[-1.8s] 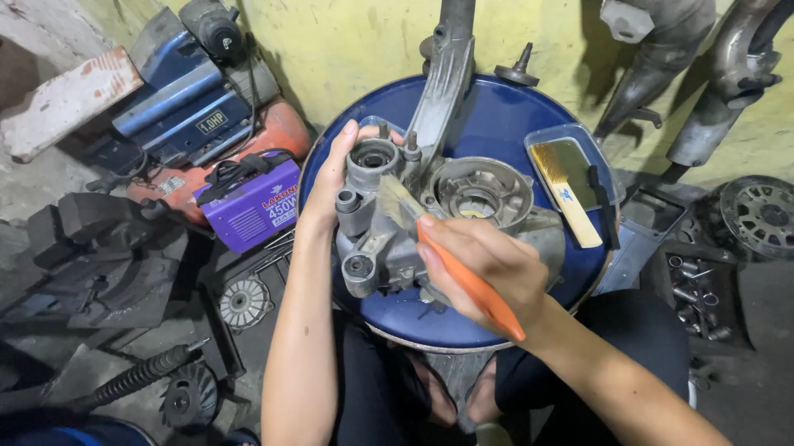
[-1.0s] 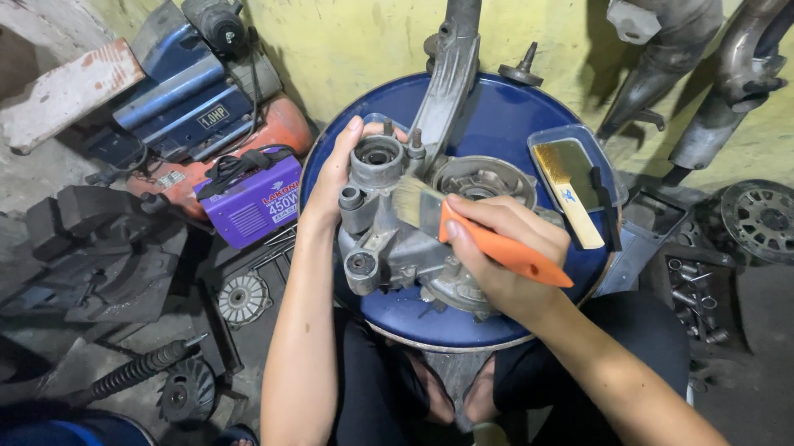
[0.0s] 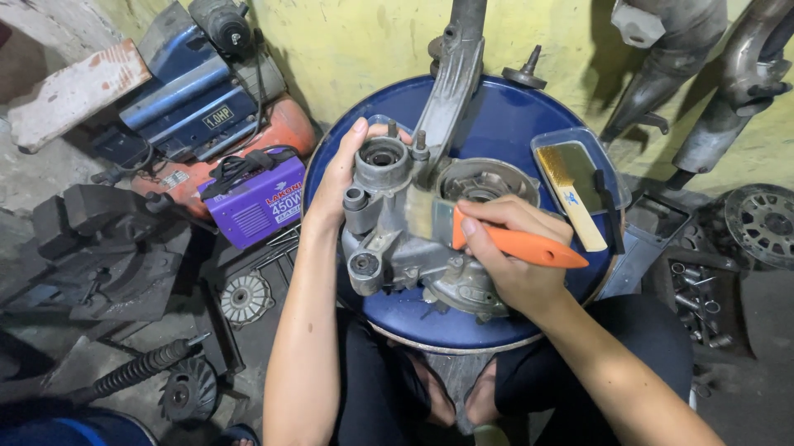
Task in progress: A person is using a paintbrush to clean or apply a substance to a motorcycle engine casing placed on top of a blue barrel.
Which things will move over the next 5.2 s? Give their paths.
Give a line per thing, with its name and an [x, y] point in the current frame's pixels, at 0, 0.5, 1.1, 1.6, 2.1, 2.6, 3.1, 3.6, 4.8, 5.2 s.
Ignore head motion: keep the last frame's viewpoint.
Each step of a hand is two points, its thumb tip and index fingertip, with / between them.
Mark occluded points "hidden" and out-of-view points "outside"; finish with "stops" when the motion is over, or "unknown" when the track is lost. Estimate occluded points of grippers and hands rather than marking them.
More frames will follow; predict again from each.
orange-handled paintbrush: [494, 237] [499, 220] [503, 222] [504, 222] [504, 200] [506, 196] [502, 206] [486, 204] [479, 215] [474, 217]
right hand: [467, 216]/[463, 210] [475, 200]/[471, 189] [474, 208]/[471, 199] [478, 204]/[474, 200] [483, 184]/[485, 168] [482, 178]/[481, 165] [473, 191]/[468, 195] [464, 181]/[462, 182] [455, 198]/[452, 199] [451, 201]/[448, 203]

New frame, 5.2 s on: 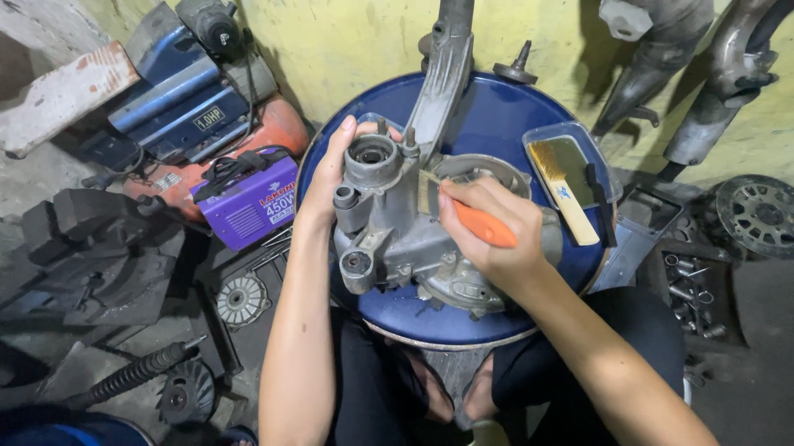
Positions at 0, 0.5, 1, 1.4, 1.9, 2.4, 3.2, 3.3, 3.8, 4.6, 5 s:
orange-handled paintbrush: [464, 212] [468, 210] [475, 228] [469, 209] [477, 214] [474, 222] [475, 225] [477, 221] [475, 224] [476, 225] [464, 253]
right hand: [441, 196]/[439, 199] [445, 187]/[443, 196] [452, 209]/[451, 222] [446, 189]/[443, 192] [453, 191]/[451, 202] [454, 201]/[452, 213] [448, 206]/[444, 218] [451, 196]/[447, 209] [450, 203]/[447, 221] [450, 204]/[451, 220] [435, 233]/[431, 241]

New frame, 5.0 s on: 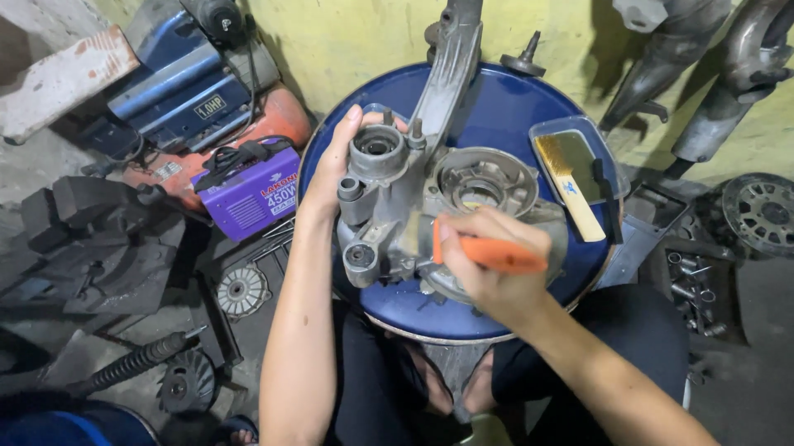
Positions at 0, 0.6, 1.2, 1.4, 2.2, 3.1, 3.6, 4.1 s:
orange-handled paintbrush: [471, 249] [494, 211] [501, 236] [484, 229] [479, 225] [481, 215] [517, 237] [478, 208]
right hand: [442, 227]/[437, 236] [477, 189]/[471, 196] [477, 217]/[476, 226] [458, 213]/[449, 217] [455, 209]/[449, 216] [461, 203]/[450, 204] [490, 230]/[497, 247] [451, 194]/[443, 188]

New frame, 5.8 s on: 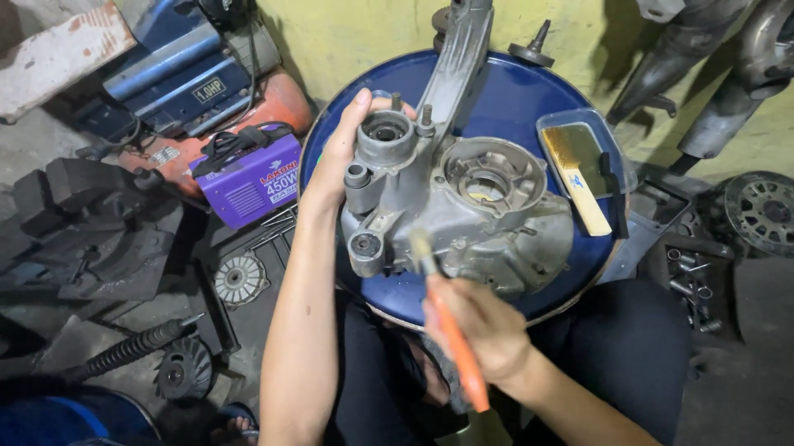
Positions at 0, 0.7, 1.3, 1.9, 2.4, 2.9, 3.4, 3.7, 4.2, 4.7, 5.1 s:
orange-handled paintbrush: [448, 317] [504, 300] [506, 303] [515, 303] [529, 288] [521, 287] [523, 284] [522, 279] [522, 279] [521, 279] [517, 288]
right hand: [442, 290]/[432, 300] [488, 282]/[493, 268] [487, 282]/[496, 271] [501, 279]/[501, 269] [508, 266]/[513, 259] [521, 248]/[504, 267] [510, 256]/[512, 254] [497, 257]/[509, 257] [506, 253]/[517, 258] [504, 257]/[515, 258] [498, 261]/[512, 259]

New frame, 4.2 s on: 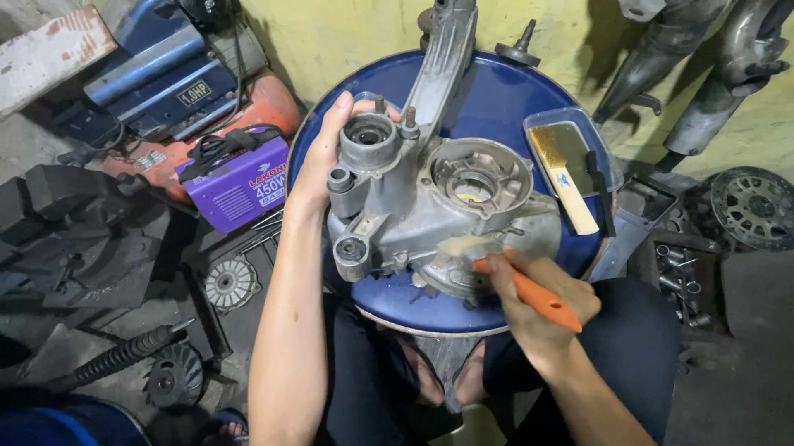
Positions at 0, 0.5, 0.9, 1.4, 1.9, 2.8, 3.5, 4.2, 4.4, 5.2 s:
orange-handled paintbrush: [510, 280] [509, 280] [505, 288] [503, 288] [502, 291] [488, 301] [509, 287] [505, 286] [510, 281] [496, 291]
right hand: [494, 254]/[505, 259] [492, 258]/[503, 259] [486, 262]/[500, 259] [476, 261]/[491, 266] [472, 271]/[499, 264] [471, 281]/[482, 272] [489, 259]/[495, 262] [489, 257]/[496, 263] [498, 250]/[508, 259] [482, 262]/[493, 263]

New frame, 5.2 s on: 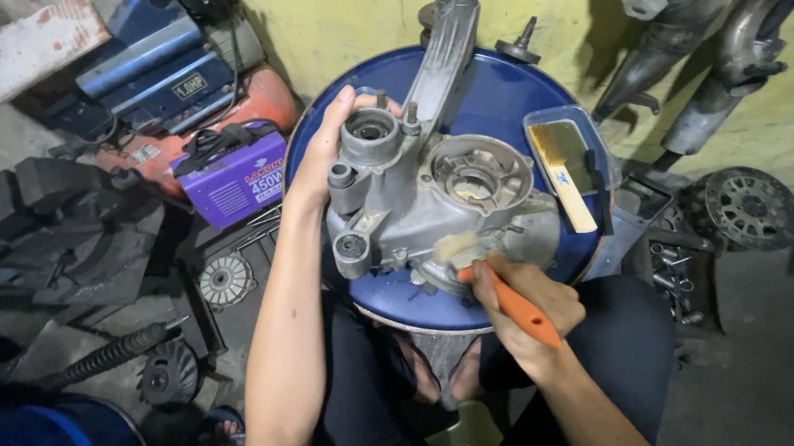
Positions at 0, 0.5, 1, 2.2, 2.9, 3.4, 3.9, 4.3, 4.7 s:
orange-handled paintbrush: [499, 289] [532, 280] [480, 303] [478, 310] [509, 288] [513, 287] [518, 279] [509, 286] [508, 281]
right hand: [484, 260]/[495, 260] [515, 247]/[514, 263] [458, 283]/[482, 266] [456, 291]/[469, 278] [480, 281]/[494, 275] [487, 265]/[496, 262] [498, 257]/[502, 254] [485, 260]/[494, 262] [492, 256]/[499, 261]

